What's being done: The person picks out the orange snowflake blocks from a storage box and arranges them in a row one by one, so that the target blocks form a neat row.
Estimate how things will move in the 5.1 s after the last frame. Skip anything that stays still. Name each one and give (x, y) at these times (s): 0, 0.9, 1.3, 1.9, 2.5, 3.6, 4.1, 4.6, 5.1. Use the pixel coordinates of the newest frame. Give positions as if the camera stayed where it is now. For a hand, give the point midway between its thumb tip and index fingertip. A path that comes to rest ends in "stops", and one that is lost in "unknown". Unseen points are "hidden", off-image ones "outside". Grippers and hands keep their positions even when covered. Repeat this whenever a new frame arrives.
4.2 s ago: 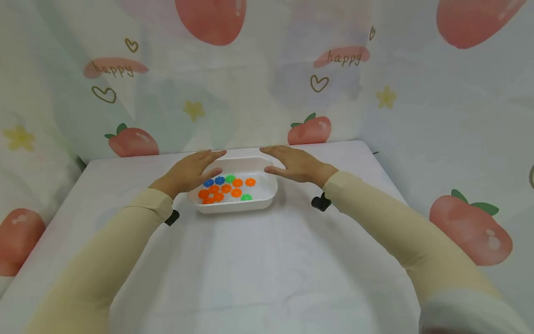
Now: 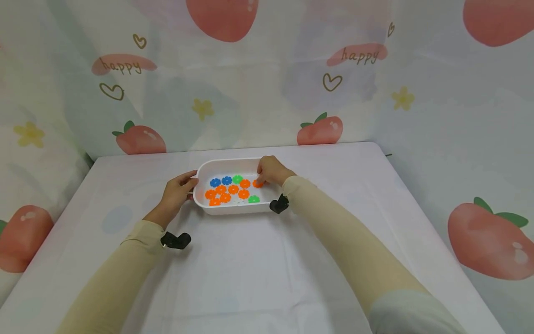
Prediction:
orange snowflake block: (258, 184) (257, 184) (257, 183) (257, 184) (256, 184) (256, 184) (257, 184) (260, 179) (263, 173)

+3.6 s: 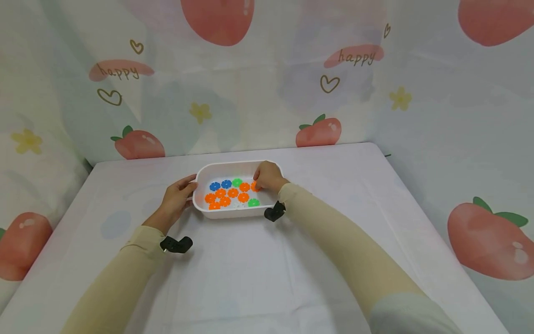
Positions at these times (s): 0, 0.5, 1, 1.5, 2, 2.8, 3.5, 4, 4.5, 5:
orange snowflake block: (255, 186) (256, 186) (259, 182) (262, 175) (266, 171) (279, 167) (287, 168) (291, 175) (293, 180) (294, 182)
right hand: (265, 184) (265, 183) (268, 179) (271, 173) (276, 169) (288, 165) (297, 166) (302, 172) (303, 176) (305, 181)

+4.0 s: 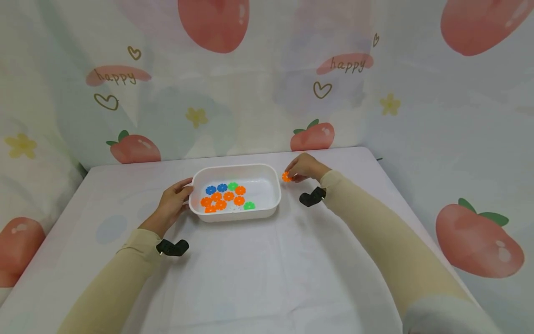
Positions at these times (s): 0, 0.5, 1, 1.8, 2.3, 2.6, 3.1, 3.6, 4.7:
right hand: (296, 175) (298, 179) (299, 183) (302, 183) (303, 181) (301, 178) (288, 170) (278, 169) (254, 191)

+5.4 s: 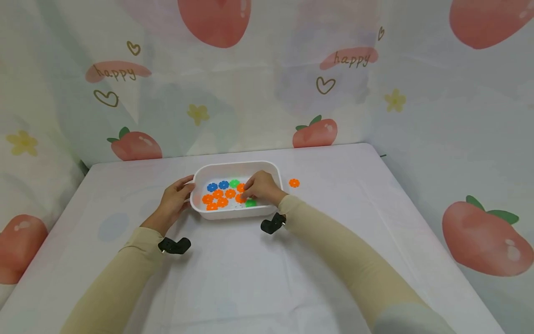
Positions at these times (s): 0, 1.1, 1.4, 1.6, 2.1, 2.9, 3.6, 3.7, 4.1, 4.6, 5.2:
orange snowflake block: (240, 198) (240, 198) (240, 198) (240, 198) (242, 196) (244, 195) (247, 194) (247, 194) (250, 191) (258, 185) (271, 174)
right hand: (252, 194) (251, 196) (251, 196) (251, 196) (253, 193) (254, 190) (258, 190) (258, 191) (260, 190) (268, 184) (281, 172)

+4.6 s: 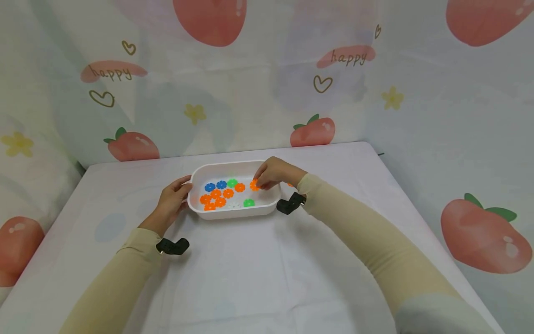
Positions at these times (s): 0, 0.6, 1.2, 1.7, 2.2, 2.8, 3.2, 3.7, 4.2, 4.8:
orange snowflake block: (255, 185) (269, 174) (282, 169) (292, 172) (297, 175) (301, 179) stops
right hand: (265, 183) (279, 171) (293, 167) (303, 169) (308, 172) (311, 176) (313, 177) (313, 178) (313, 175) (281, 162)

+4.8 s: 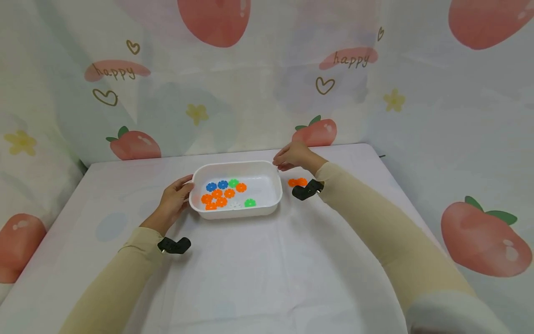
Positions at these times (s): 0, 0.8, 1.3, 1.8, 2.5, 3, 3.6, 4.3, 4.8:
right hand: (283, 162) (256, 179) (253, 183) (252, 185) (252, 186) (253, 186) (254, 185) (257, 185) (257, 182)

